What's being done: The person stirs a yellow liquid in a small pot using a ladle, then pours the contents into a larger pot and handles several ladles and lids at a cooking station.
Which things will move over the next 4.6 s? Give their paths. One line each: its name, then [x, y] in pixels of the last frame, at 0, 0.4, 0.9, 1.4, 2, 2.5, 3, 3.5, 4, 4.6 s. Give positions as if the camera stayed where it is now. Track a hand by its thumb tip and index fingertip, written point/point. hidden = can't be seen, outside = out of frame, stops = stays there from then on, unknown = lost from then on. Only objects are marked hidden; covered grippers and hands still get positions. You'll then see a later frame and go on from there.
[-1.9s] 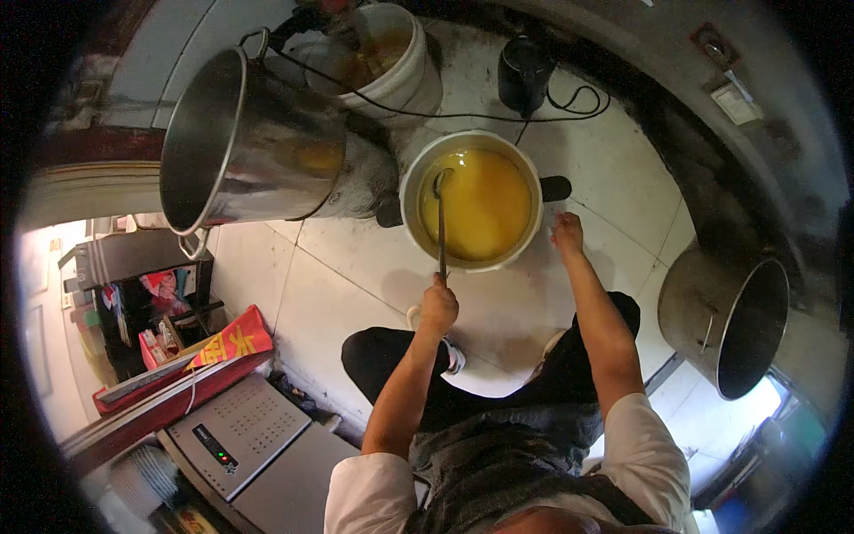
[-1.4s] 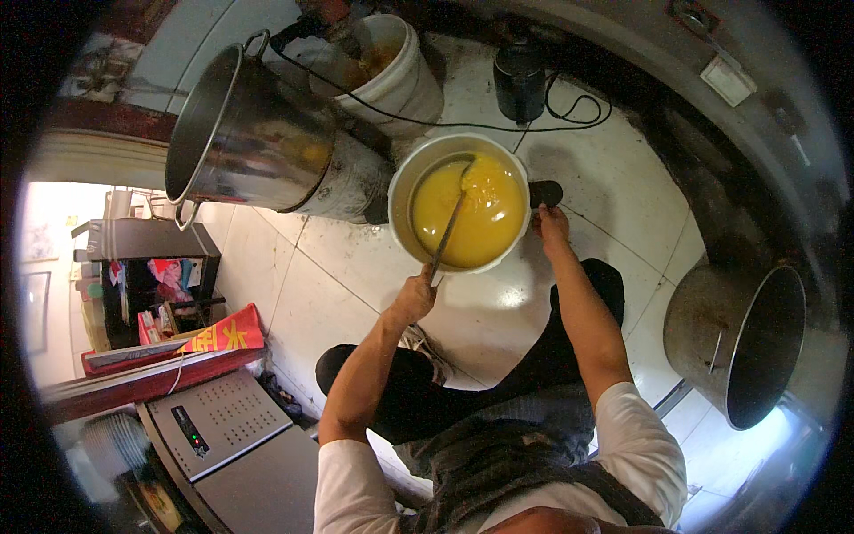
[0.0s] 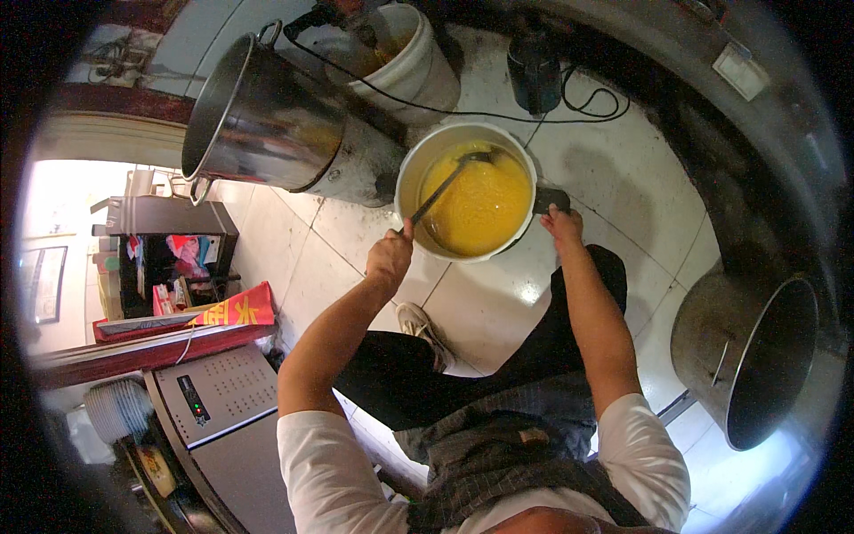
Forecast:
long metal ladle with dark bowl: [439, 192] [408, 249] [478, 233] [439, 262] [456, 214] [451, 250] [443, 221] [460, 233] [468, 254] [465, 212]
left hand: [398, 249]/[403, 221] [387, 282]/[386, 269] [469, 255]/[471, 256] [445, 276]/[444, 281] [440, 278]/[436, 250] [401, 289]/[413, 263] [430, 287]/[427, 259] [443, 305]/[441, 273] [446, 322]/[445, 291] [459, 280]/[452, 250]
right hand: [551, 206]/[554, 208] [548, 206]/[549, 209] [546, 216]/[548, 218] [539, 233]/[541, 237] stops

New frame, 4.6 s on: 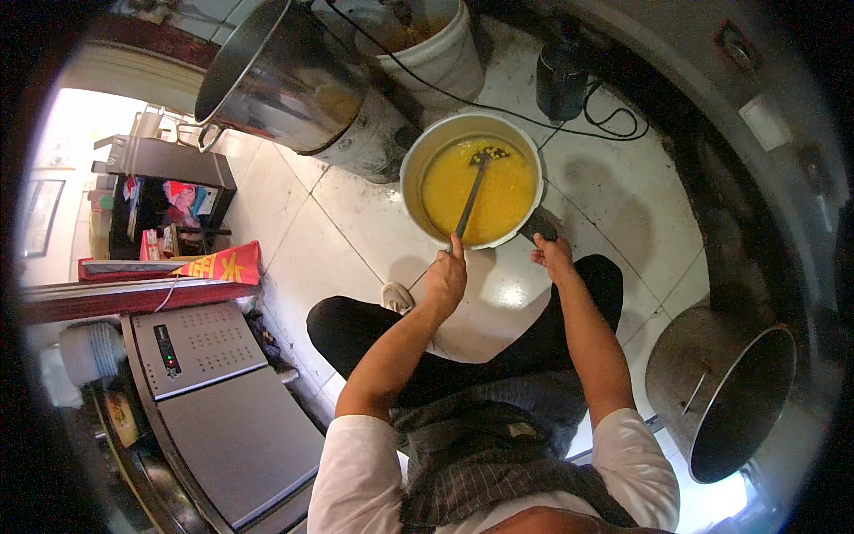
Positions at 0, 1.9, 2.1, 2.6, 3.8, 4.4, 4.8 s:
long metal ladle with dark bowl: [470, 202] [422, 231] [428, 241] [477, 211] [474, 208] [454, 227] [463, 217]
left hand: [453, 267]/[450, 236] [395, 254]/[400, 240] [409, 264]/[411, 260] [473, 231]/[472, 230] [463, 227]/[466, 229] [470, 244]/[469, 238] [439, 264]/[444, 236]

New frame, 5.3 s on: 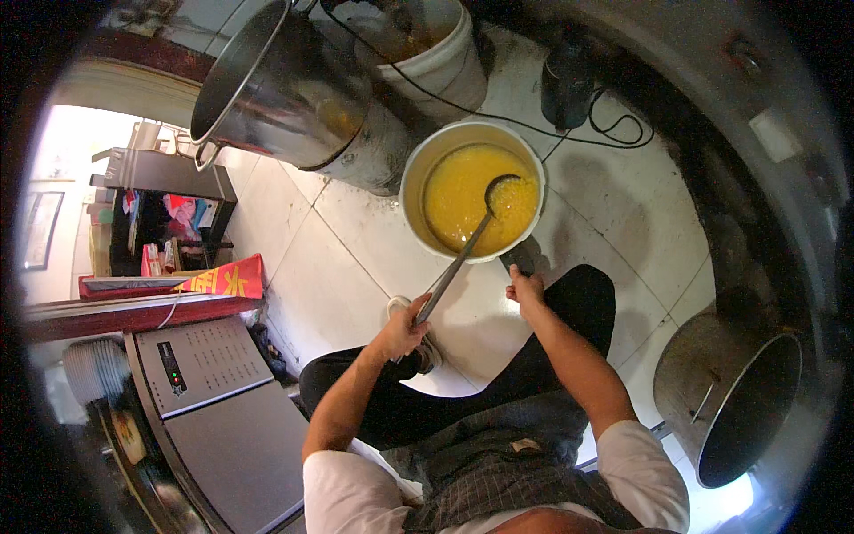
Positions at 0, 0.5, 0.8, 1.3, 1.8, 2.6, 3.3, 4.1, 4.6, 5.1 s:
aluminium pot with black handles: [472, 192] [456, 197] [444, 201] [439, 209] [439, 209] [439, 209] [468, 226] [363, 90] [261, 4] [245, 17]
long metal ladle with dark bowl: [464, 251] [390, 218] [396, 240] [393, 235] [232, 190] [216, 126] [209, 119] stops
left hand: [425, 326]/[428, 298] [367, 326]/[358, 310] [348, 308]/[343, 303] [349, 300]/[344, 299] [164, 331]/[178, 333] [170, 165]/[169, 169] [421, 296]/[417, 280] [210, 299]/[223, 235] [129, 222]/[156, 179] [137, 211]/[179, 177]
right hand: [512, 265]/[517, 276] [445, 301]/[448, 309] [408, 300]/[406, 306] [409, 325]/[419, 322] [538, 429]/[546, 421] [558, 251]/[560, 245] [512, 142]/[524, 144] outside unknown

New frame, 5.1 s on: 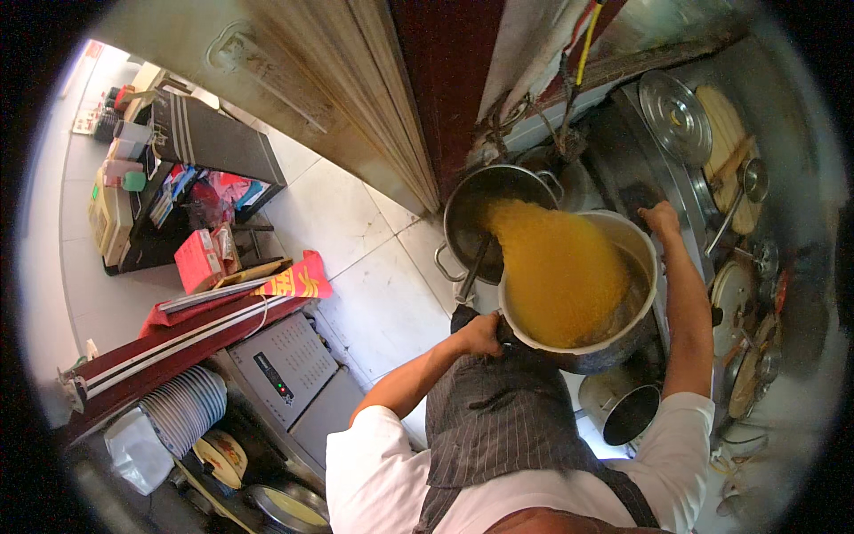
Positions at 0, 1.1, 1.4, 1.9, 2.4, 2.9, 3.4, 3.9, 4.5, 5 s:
aluminium pot with black handles: [580, 290] [570, 271] [569, 263] [574, 251] [577, 260] [591, 259] [583, 260] [586, 266] [579, 277] [637, 287]
left hand: [500, 351]/[498, 321] [482, 312]/[481, 298] [469, 307]/[477, 295] [490, 326]/[497, 304] [485, 319]/[485, 299] [493, 315]/[494, 308] [485, 329]/[487, 325] [485, 313]/[484, 302] [480, 309]/[483, 294] [529, 258]/[540, 233]
right hand: [642, 210]/[660, 210] [611, 172]/[620, 167] [604, 166]/[606, 164] [596, 147]/[597, 143] [608, 138]/[611, 141] [623, 144]/[624, 143] [623, 135]/[631, 136] [627, 141]/[629, 141] [671, 185]/[668, 187] [743, 325]/[738, 322]

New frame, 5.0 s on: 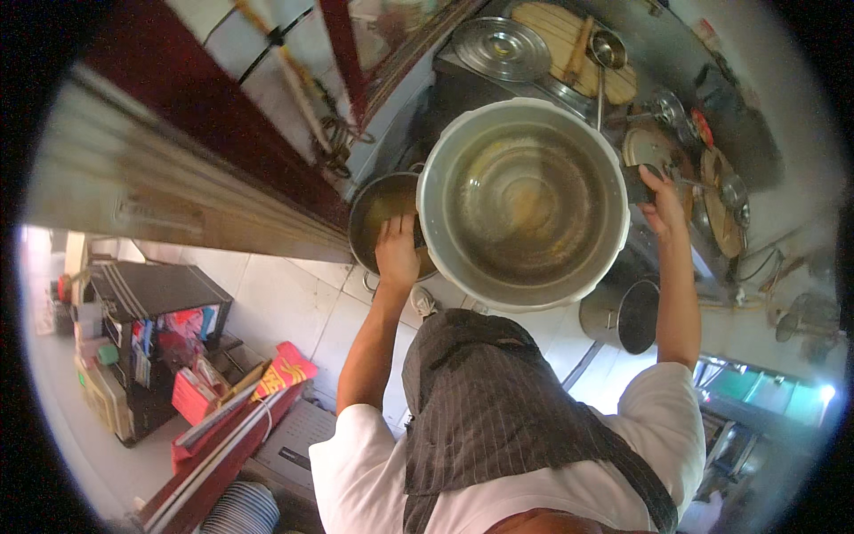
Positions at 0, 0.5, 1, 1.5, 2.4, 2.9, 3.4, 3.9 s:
aluminium pot with black handles: [522, 204] [604, 245] [596, 259] [569, 230] [554, 219] [513, 181] [489, 181] [497, 182]
long metal ladle with dark bowl: [399, 271] [416, 257] [396, 261] [386, 286] [510, 237] [448, 247] [390, 250] [437, 239]
left hand: [416, 241]/[411, 215] [413, 286]/[411, 289] [396, 317]/[393, 310] [396, 355]/[387, 338] [451, 286]/[468, 260] [386, 302]/[402, 272] [332, 330]/[343, 290] [381, 286]/[399, 259]
right hand: [643, 165]/[639, 166] [667, 235]/[676, 234] [659, 248]/[667, 249] [639, 224]/[646, 220] [620, 196]/[629, 190] [573, 159]/[591, 154] [539, 151]/[559, 144] [548, 155]/[569, 149]

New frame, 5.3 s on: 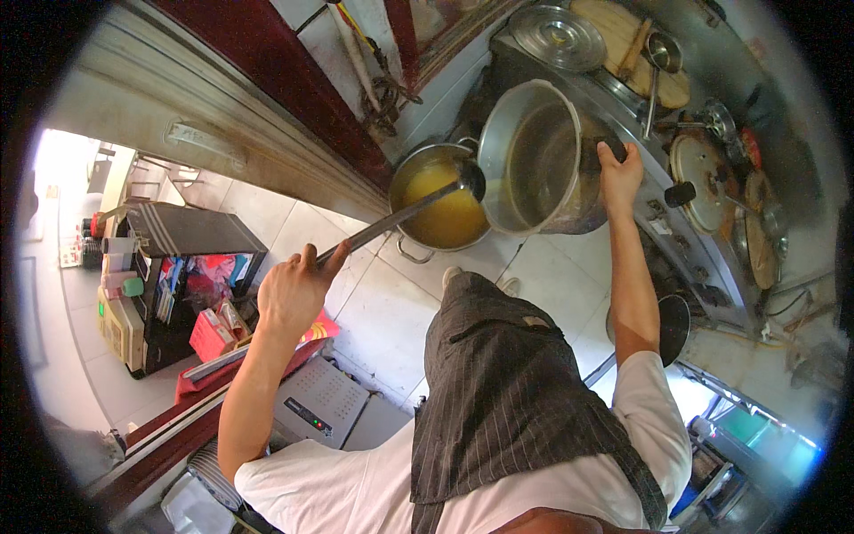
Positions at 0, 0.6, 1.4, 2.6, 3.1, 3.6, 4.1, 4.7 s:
aluminium pot with black handles: [544, 158] [538, 161] [539, 161] [541, 159] [539, 161] [569, 180] [612, 253] [609, 344]
long metal ladle with dark bowl: [407, 212] [476, 203] [473, 189] [484, 194] [409, 217] [387, 215] [411, 207] [444, 224]
left hand: [318, 275]/[353, 239] [427, 230]/[450, 210] [407, 231]/[434, 206] [444, 224]/[464, 202] [320, 270]/[352, 238] [337, 286]/[342, 258] [406, 244]/[400, 239] [426, 249]/[423, 253]
right hand: [600, 144]/[618, 144] [597, 145]/[617, 145] [597, 146]/[613, 148] [602, 146]/[619, 147] [609, 148]/[626, 149] [670, 195]/[678, 190] [672, 277]/[679, 280] [645, 360]/[644, 357]

